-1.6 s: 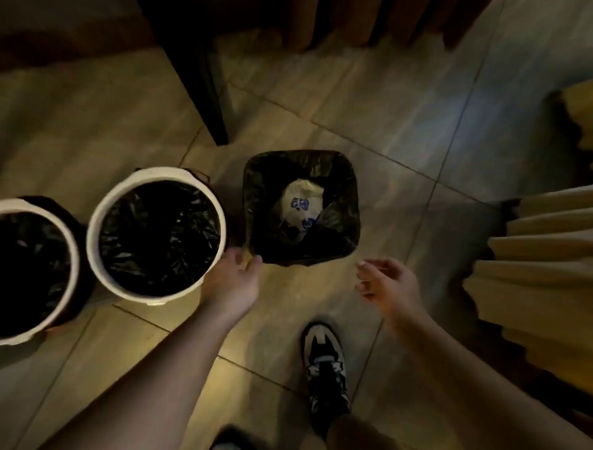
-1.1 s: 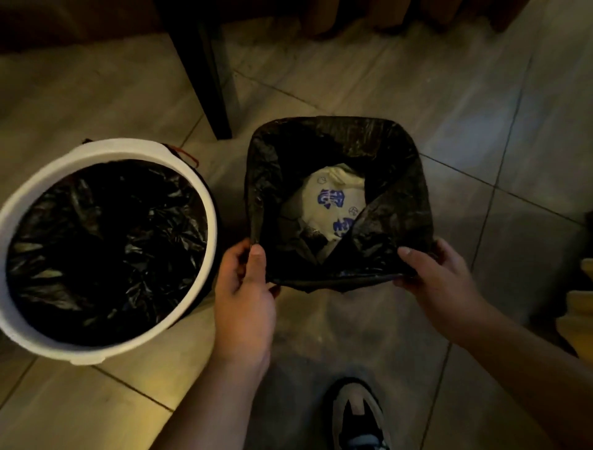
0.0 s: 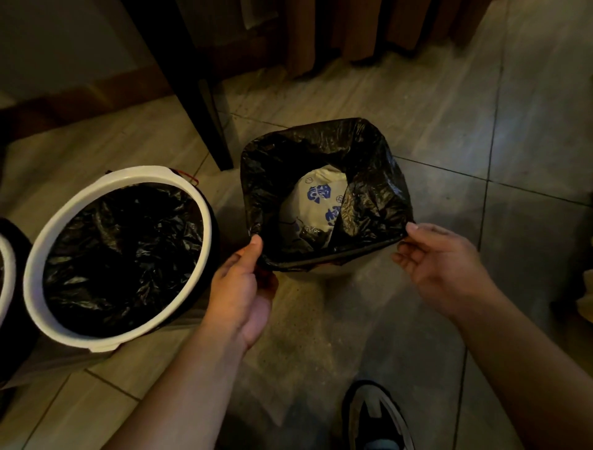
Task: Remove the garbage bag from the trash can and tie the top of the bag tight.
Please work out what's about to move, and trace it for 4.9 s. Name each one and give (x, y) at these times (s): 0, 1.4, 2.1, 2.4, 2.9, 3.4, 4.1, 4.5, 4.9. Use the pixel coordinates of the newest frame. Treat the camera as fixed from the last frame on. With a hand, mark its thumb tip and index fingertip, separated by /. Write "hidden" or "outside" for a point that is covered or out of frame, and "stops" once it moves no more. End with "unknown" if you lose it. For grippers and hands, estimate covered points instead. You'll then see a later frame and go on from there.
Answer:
black garbage bag with red drawstring: (324, 195) (318, 191) (329, 189) (330, 184) (322, 191) (315, 195) (318, 183) (327, 190) (332, 192)
left hand: (263, 242)/(268, 239) (260, 242)/(252, 236) (257, 194)/(261, 182) (239, 176)/(248, 163) (225, 162)/(223, 138) (228, 150)/(230, 149) (200, 157)/(200, 133) (203, 151)/(202, 141) (206, 162)/(208, 153)
right hand: (404, 230)/(409, 232) (390, 205)/(402, 193) (401, 161)/(393, 162) (405, 152)/(405, 141) (403, 128)/(391, 120) (360, 127)/(356, 128) (404, 92)/(418, 70) (425, 120)/(435, 105) (436, 125)/(444, 111)

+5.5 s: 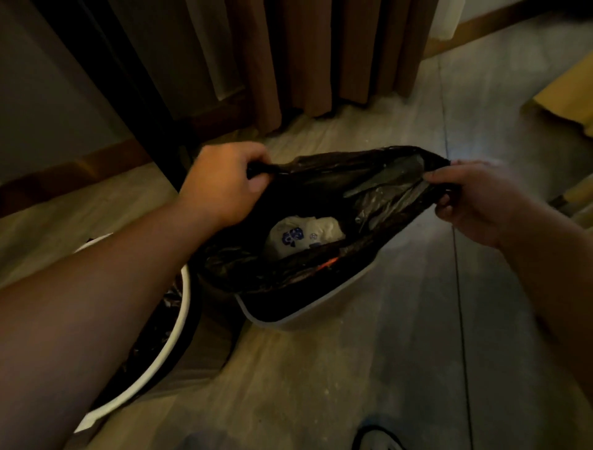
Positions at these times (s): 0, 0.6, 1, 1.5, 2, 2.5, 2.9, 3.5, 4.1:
black garbage bag with red drawstring: (315, 232) (316, 245) (313, 243) (315, 242) (313, 259) (305, 263) (306, 243) (285, 255) (277, 269)
left hand: (270, 176)/(275, 169) (306, 198)/(300, 195) (297, 198)/(294, 185) (301, 189)/(298, 179) (313, 186)/(316, 187) (292, 135)/(311, 180) (241, 72)/(287, 136) (227, 10)/(281, 73) (229, 37)/outside
right hand: (427, 177)/(427, 174) (345, 288)/(324, 265) (346, 270)/(335, 261) (345, 238)/(330, 233) (329, 217)/(330, 210) (317, 206)/(322, 190) (382, 156)/(383, 135) (234, 224)/(251, 207) (244, 214)/(255, 238)

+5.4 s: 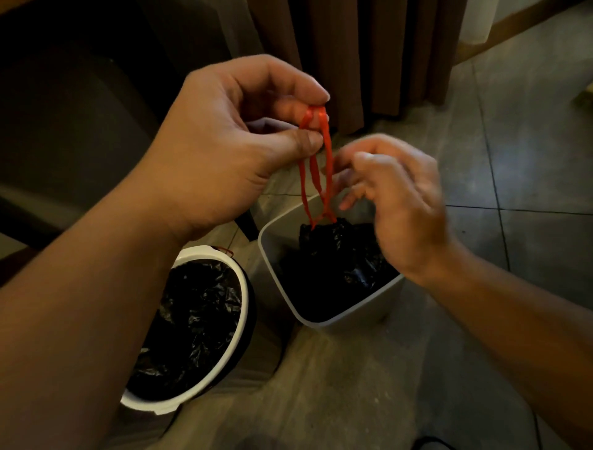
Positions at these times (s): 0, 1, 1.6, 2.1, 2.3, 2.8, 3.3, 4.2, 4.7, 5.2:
black garbage bag with red drawstring: (335, 264) (340, 259) (341, 262) (339, 262) (334, 258) (326, 263) (331, 263) (335, 263) (349, 266) (346, 255)
left hand: (319, 141)/(327, 105) (246, 98)/(269, 91) (366, 148)/(373, 181) (333, 130)/(345, 160) (317, 129)/(329, 152) (332, 179)/(328, 172) (317, 196)/(308, 192) (233, 250)/(236, 249) (353, 262)/(315, 211) (320, 216)/(309, 226)
right hand: (342, 164)/(328, 173) (497, 114)/(474, 130) (398, 117)/(377, 122) (369, 150)/(366, 154) (370, 159)/(363, 161) (320, 197)/(333, 178) (332, 187)/(325, 165) (411, 205)/(414, 191) (417, 201)/(408, 203) (402, 260)/(401, 255)

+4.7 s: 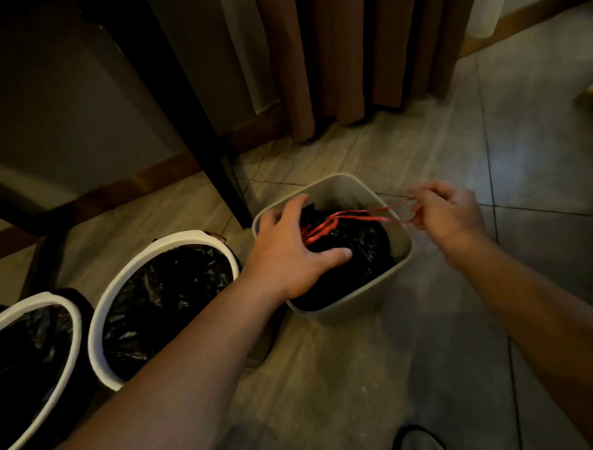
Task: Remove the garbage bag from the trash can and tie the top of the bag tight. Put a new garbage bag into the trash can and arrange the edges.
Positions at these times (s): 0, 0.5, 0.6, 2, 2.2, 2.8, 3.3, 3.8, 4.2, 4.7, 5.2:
black garbage bag with red drawstring: (343, 255) (340, 243) (333, 231) (393, 349) (373, 375) (345, 358) (307, 390) stops
white plastic trash can rim ring: (165, 311) (165, 311) (165, 311) (165, 311) (165, 311) (165, 311) (165, 311) (165, 311) (136, 323) outside (15, 198)
left hand: (347, 251)/(310, 198) (315, 202)/(304, 212) (306, 180)/(290, 192) (355, 312)/(346, 320) (364, 313)/(365, 320) (388, 376)/(353, 312) (101, 360)/(103, 357) (94, 347)/(109, 343) (76, 356)/(80, 353) (85, 363)/(93, 358) (116, 362)/(105, 351)
right hand: (414, 192)/(405, 194) (396, 251)/(395, 246) (392, 251)/(389, 248) (403, 234)/(396, 241) (396, 227)/(394, 241) (373, 231)/(378, 235) (177, 328)/(183, 321) (118, 430)/(133, 392) (147, 405)/(151, 388) (75, 354)/(59, 342) (122, 141)/(114, 128)

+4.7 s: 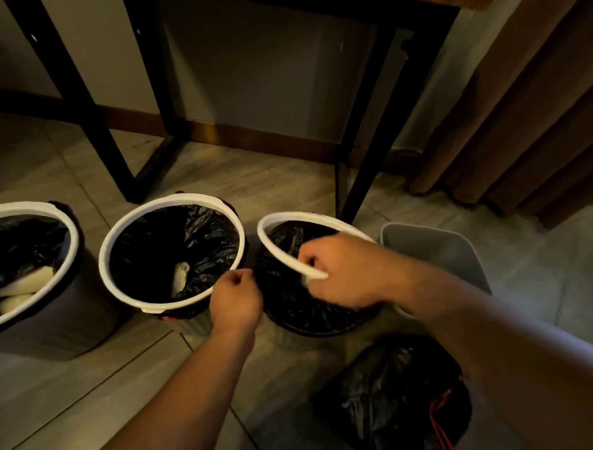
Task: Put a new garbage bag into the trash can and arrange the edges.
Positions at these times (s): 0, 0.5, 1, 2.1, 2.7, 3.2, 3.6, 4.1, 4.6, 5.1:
black garbage bag with red drawstring: (310, 288) (310, 288) (310, 288) (322, 281) (320, 285) (312, 284) (325, 287) (329, 286) (328, 278) (333, 290)
white plastic trash can rim ring: (320, 247) (354, 165) (344, 165) (351, 230) stops
left hand: (254, 277)/(256, 276) (265, 288)/(257, 275) (263, 279)/(262, 273) (267, 278)/(266, 283) (246, 286)/(259, 273) (272, 295)/(231, 272) (287, 328)/(285, 303) (292, 328)/(287, 287) (266, 292)/(270, 277) (317, 275)/(313, 264)
right hand: (317, 280)/(306, 264) (405, 156)/(402, 143) (385, 191)/(394, 201) (355, 226)/(355, 235) (355, 231)/(355, 228) (355, 274)/(358, 255) (367, 260)/(370, 257) (387, 259)/(374, 250) (360, 232)/(370, 239) (341, 260)/(346, 270)

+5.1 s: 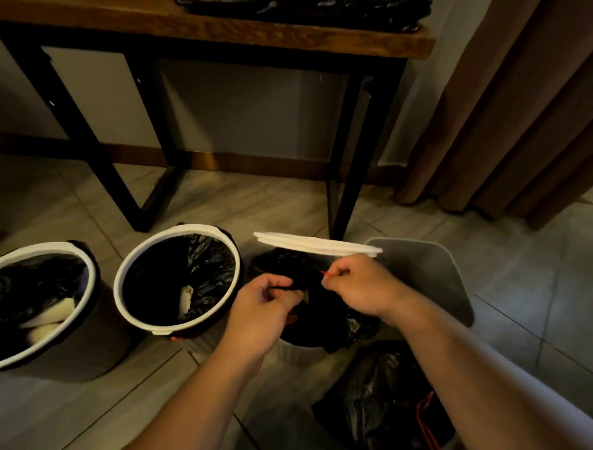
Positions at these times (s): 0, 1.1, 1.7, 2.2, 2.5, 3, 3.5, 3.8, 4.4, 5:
left hand: (299, 294)/(295, 285) (249, 271)/(289, 289) (223, 231)/(268, 249) (263, 242)/(264, 247) (269, 269)/(270, 258) (267, 270)/(263, 254) (259, 297)/(257, 270) (199, 297)/(204, 292) (288, 280)/(294, 251) (266, 258)/(276, 279)
right hand: (322, 279)/(325, 288) (282, 334)/(278, 284) (272, 306)/(281, 311) (280, 301)/(278, 301) (262, 303)/(262, 295) (255, 316)/(264, 301) (271, 286)/(271, 287) (339, 227)/(332, 228) (303, 268)/(306, 250) (288, 273)/(285, 266)

